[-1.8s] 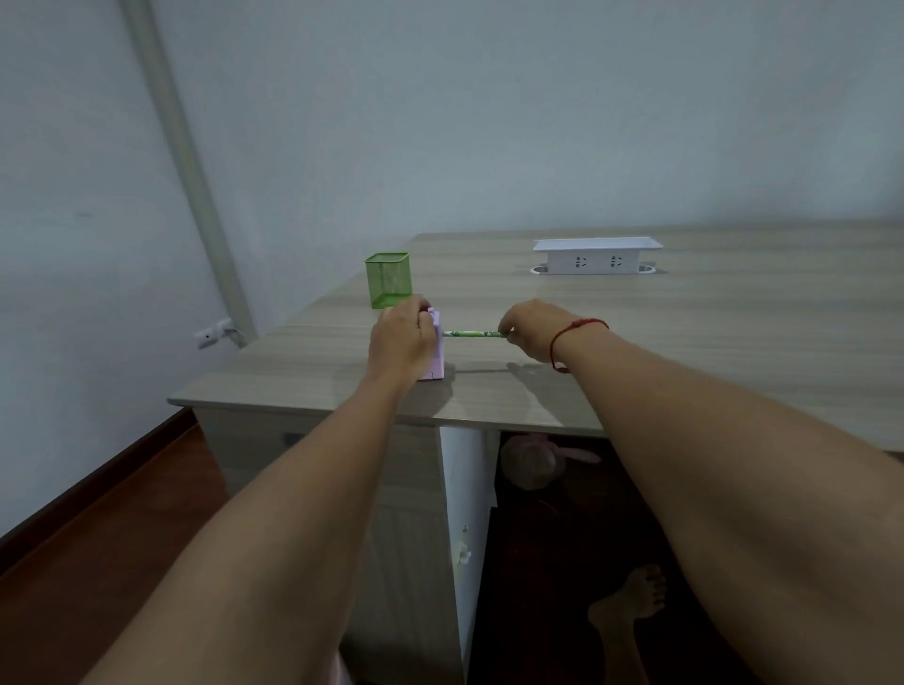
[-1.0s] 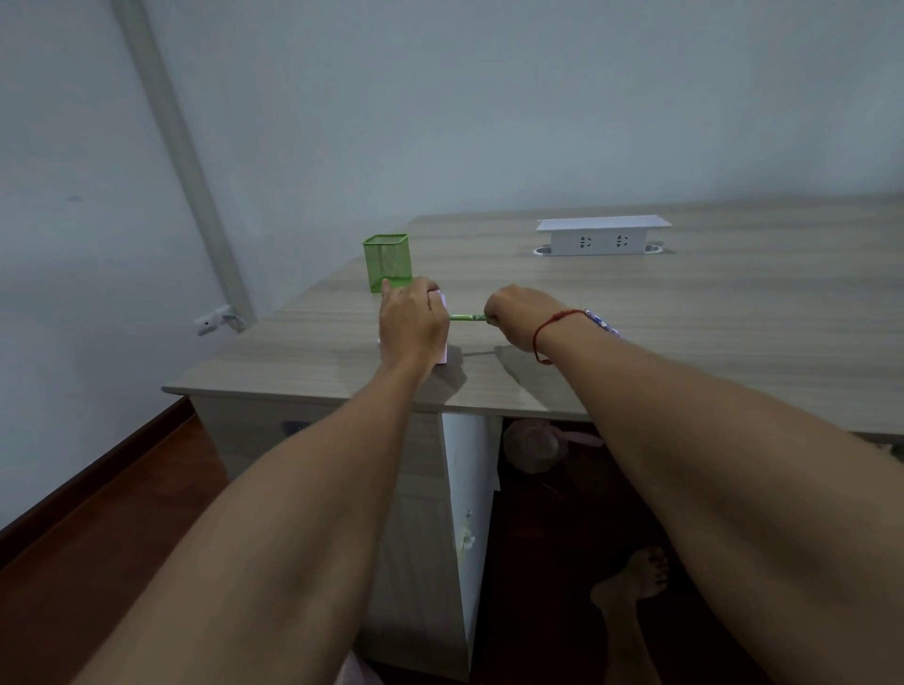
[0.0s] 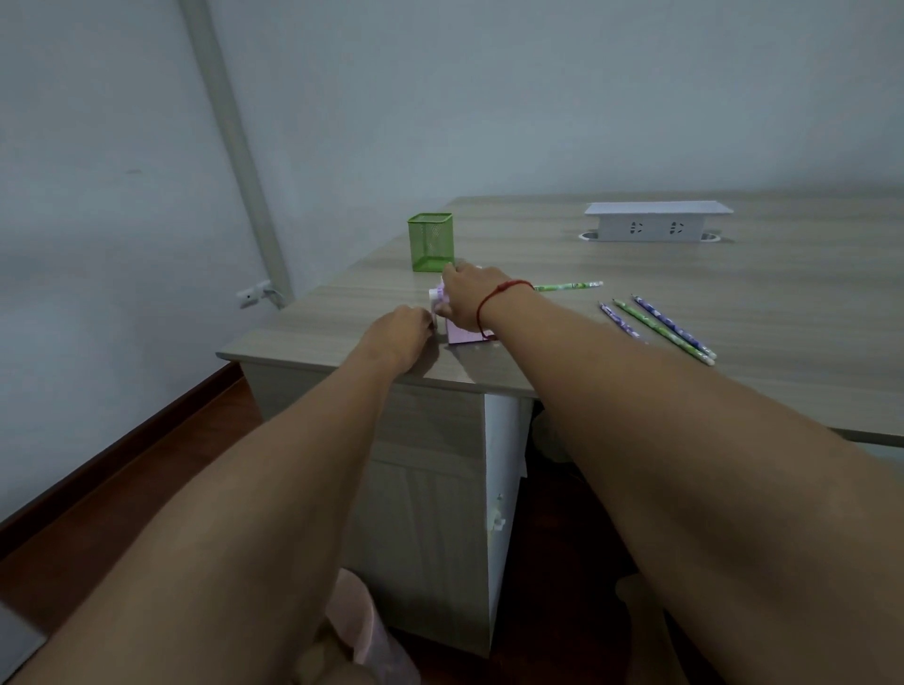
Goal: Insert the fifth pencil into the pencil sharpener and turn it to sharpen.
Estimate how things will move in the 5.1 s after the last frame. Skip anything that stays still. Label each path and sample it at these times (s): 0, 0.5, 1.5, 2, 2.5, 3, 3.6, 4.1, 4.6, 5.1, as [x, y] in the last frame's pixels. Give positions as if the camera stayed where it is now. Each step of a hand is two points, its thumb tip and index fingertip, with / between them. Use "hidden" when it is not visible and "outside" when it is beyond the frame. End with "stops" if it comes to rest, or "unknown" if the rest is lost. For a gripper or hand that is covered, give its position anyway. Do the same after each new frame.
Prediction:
left hand: [428, 326]/[423, 334] [432, 259]/[434, 262] [419, 316]/[411, 316] [432, 261]/[432, 262] [420, 316]/[425, 309] [423, 326]/[414, 330] [425, 261]/[427, 261] [429, 294]/[434, 288] [422, 331]/[416, 337] [414, 290]/[417, 293]
right hand: [439, 298]/[450, 273] [447, 297]/[457, 273] [435, 307]/[440, 288] [456, 294]/[458, 281] [443, 296]/[456, 292] [435, 298]/[447, 293] [445, 284]/[454, 276] [455, 289]/[465, 283] [435, 292]/[448, 283] [441, 292]/[448, 280]

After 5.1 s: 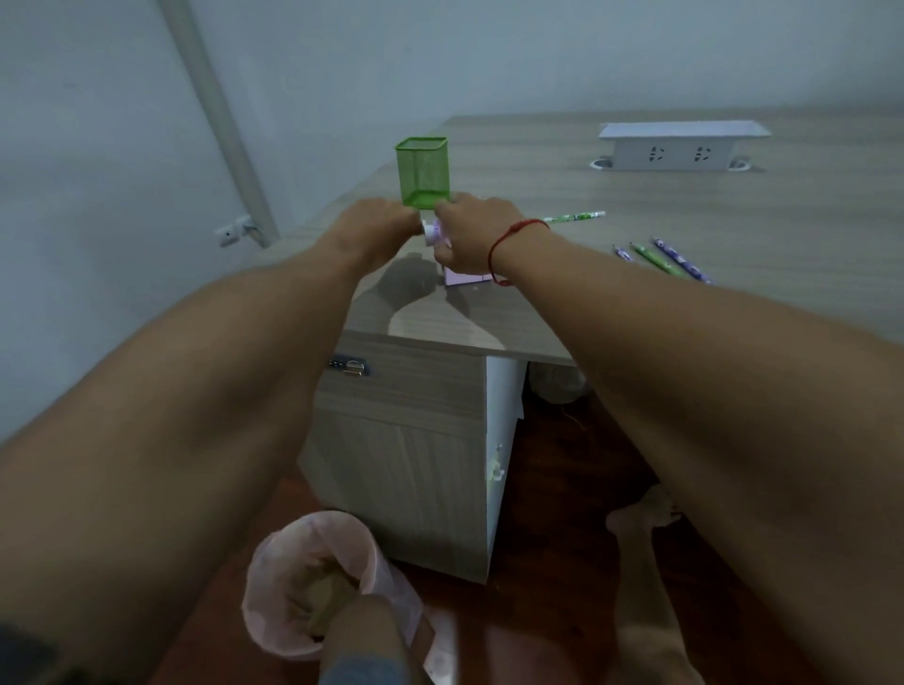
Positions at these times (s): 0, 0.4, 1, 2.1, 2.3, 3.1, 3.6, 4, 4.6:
left hand: [406, 231]/[409, 233] [420, 199]/[416, 199] [415, 249]/[426, 246] [425, 270]/[415, 279] [426, 252]/[411, 255] [399, 205]/[400, 211] [423, 227]/[416, 239] [424, 270]/[413, 278] [418, 198]/[416, 203]

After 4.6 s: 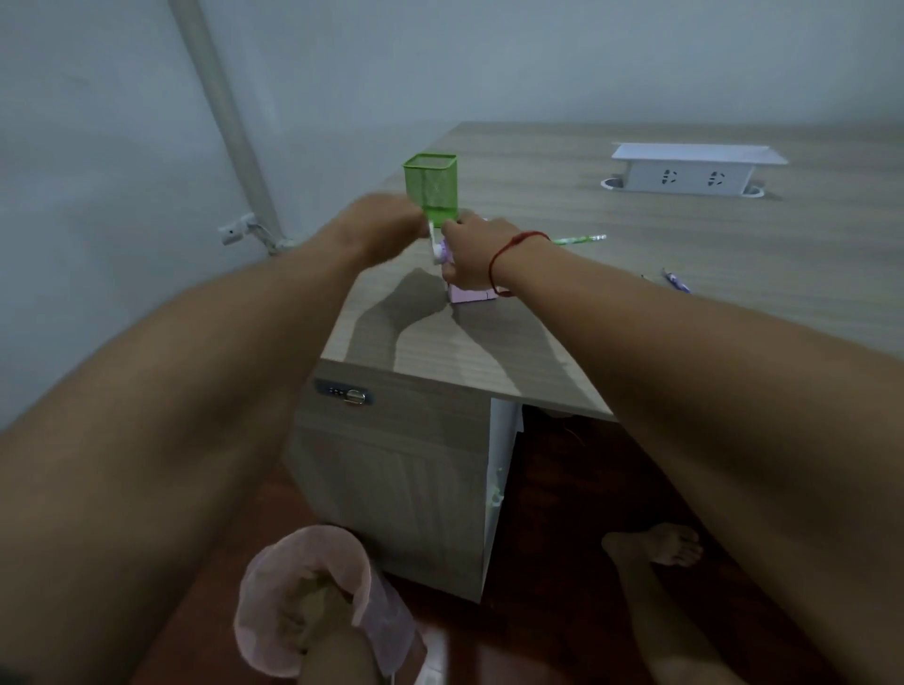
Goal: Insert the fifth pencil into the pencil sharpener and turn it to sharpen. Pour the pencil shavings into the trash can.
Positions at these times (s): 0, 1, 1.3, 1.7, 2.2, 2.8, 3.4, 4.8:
lilac crank pencil sharpener: [468, 268] [465, 268] [468, 268] [464, 274] [469, 265] [462, 290] [455, 292] [479, 294]
pink shavings drawer: hidden hidden hidden hidden [478, 313] [478, 313] [478, 313] [491, 329]
green patterned pencil: [565, 240] [565, 240] [565, 240] [565, 240] hidden hidden [615, 277] hidden
left hand: [425, 229]/[423, 232] [421, 242]/[421, 243] [420, 227]/[421, 230] [421, 303]/[419, 301] [422, 286]/[419, 290] [434, 248]/[447, 237] [448, 242]/[446, 263] [469, 247]/[470, 272]
right hand: [446, 255]/[450, 234] [440, 260]/[447, 240] [444, 253]/[458, 241] [439, 260]/[453, 243] [488, 226]/[502, 247] [507, 265]/[503, 272] [631, 267]/[616, 274] [487, 338]/[500, 292]

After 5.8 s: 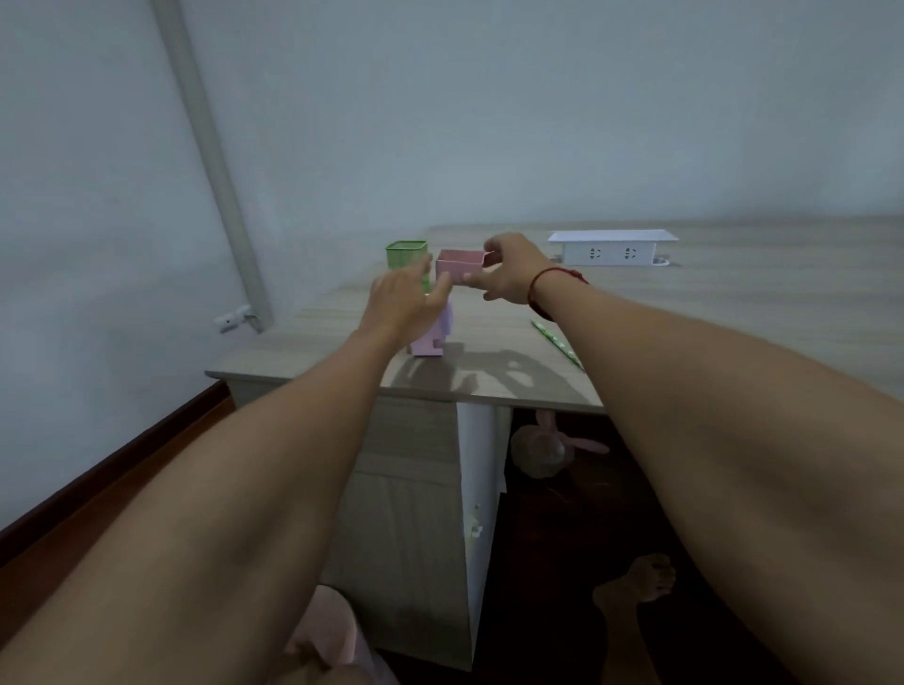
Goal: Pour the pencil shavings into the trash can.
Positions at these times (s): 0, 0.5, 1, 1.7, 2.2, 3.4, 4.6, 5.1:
pink shavings drawer: [460, 267] [221, 336] [172, 521] [231, 611] [232, 610] [223, 610] stops
left hand: [444, 272]/[436, 260] [212, 334]/[226, 321] [161, 521]/[182, 520] [226, 605]/[227, 631] [221, 598]/[218, 632] [206, 593]/[203, 627] [199, 582]/[182, 625] unknown
right hand: [460, 279]/[482, 260] [226, 343]/[252, 324] [191, 512]/[209, 487] [236, 594]/[250, 601] [234, 585]/[257, 594] [221, 584]/[236, 615] unknown

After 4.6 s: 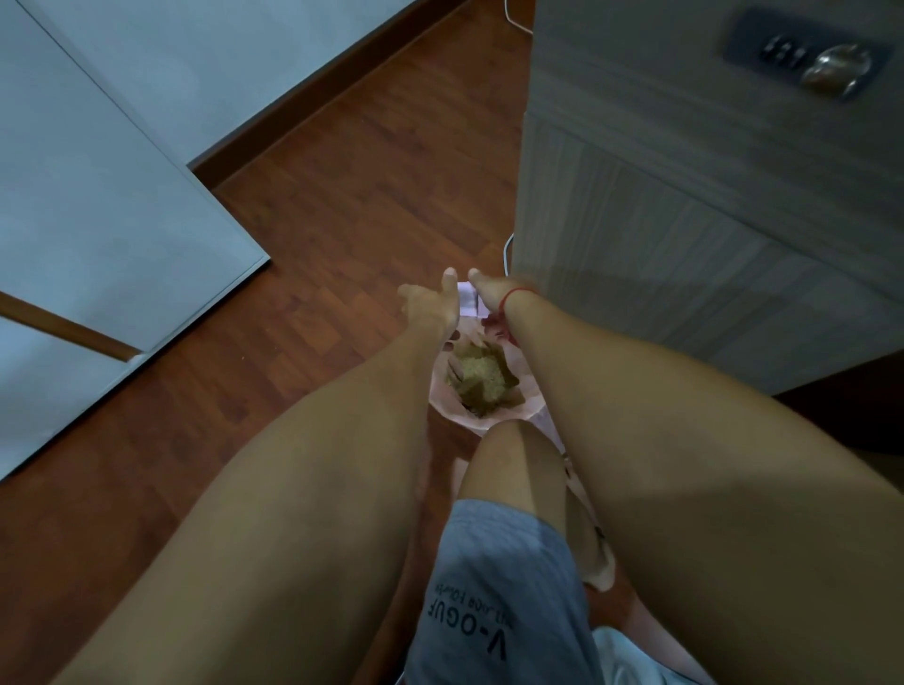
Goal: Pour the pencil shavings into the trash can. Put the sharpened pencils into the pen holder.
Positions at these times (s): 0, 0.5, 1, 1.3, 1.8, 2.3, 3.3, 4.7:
pink shavings drawer: [470, 299] [471, 304] [473, 309] [473, 294] [523, 58] hidden outside outside

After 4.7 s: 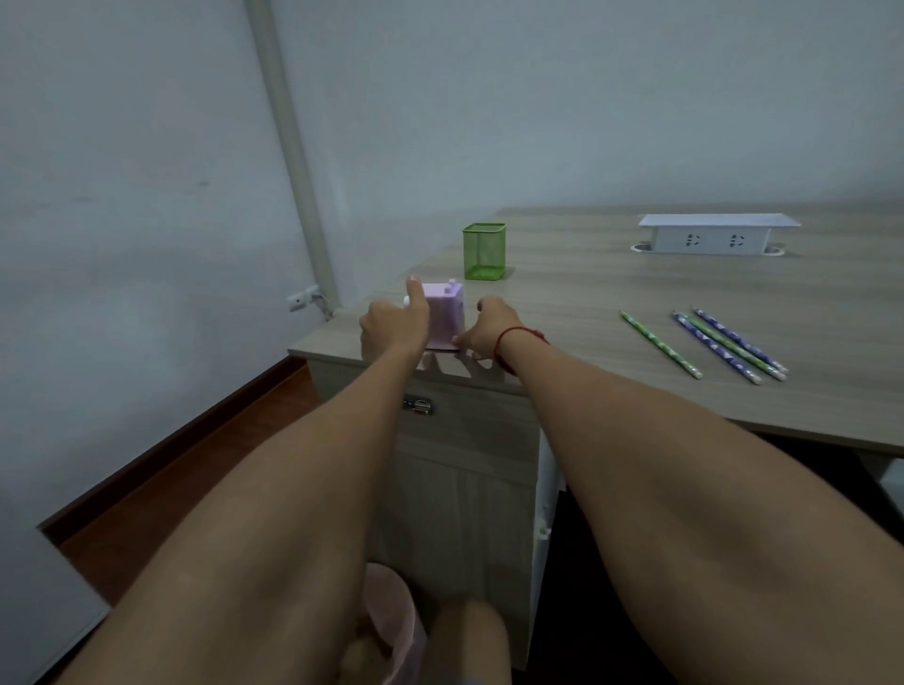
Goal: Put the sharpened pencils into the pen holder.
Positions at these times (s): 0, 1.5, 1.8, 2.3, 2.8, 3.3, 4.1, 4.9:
green patterned pencil: [661, 345] [615, 305] [553, 215] [484, 149] [464, 175] [473, 226] [531, 214] [531, 214]
purple patterned pencil: [716, 347] [733, 294] [644, 194] [525, 134] [502, 181] [498, 211] [565, 211] [565, 211]
green patterned pencil: [736, 347] [736, 347] [736, 347] [736, 347] [736, 347] [736, 347] [736, 347] [670, 295]
purple patterned pencil: [740, 340] [740, 340] [740, 340] [740, 340] [740, 340] [740, 340] [740, 340] [744, 286]
left hand: [409, 275]/[406, 321] [620, 288]/[609, 282] [553, 198]/[540, 190] [480, 141]/[468, 133] [462, 170]/[452, 167] [471, 225]/[459, 224] [661, 280]/[620, 272] [635, 275]/[640, 269]
right hand: [453, 341]/[474, 316] [704, 289]/[702, 295] [620, 217]/[620, 216] [519, 156]/[526, 148] [497, 194]/[503, 191] [496, 229]/[504, 224] [719, 286]/[728, 294] [749, 291]/[742, 285]

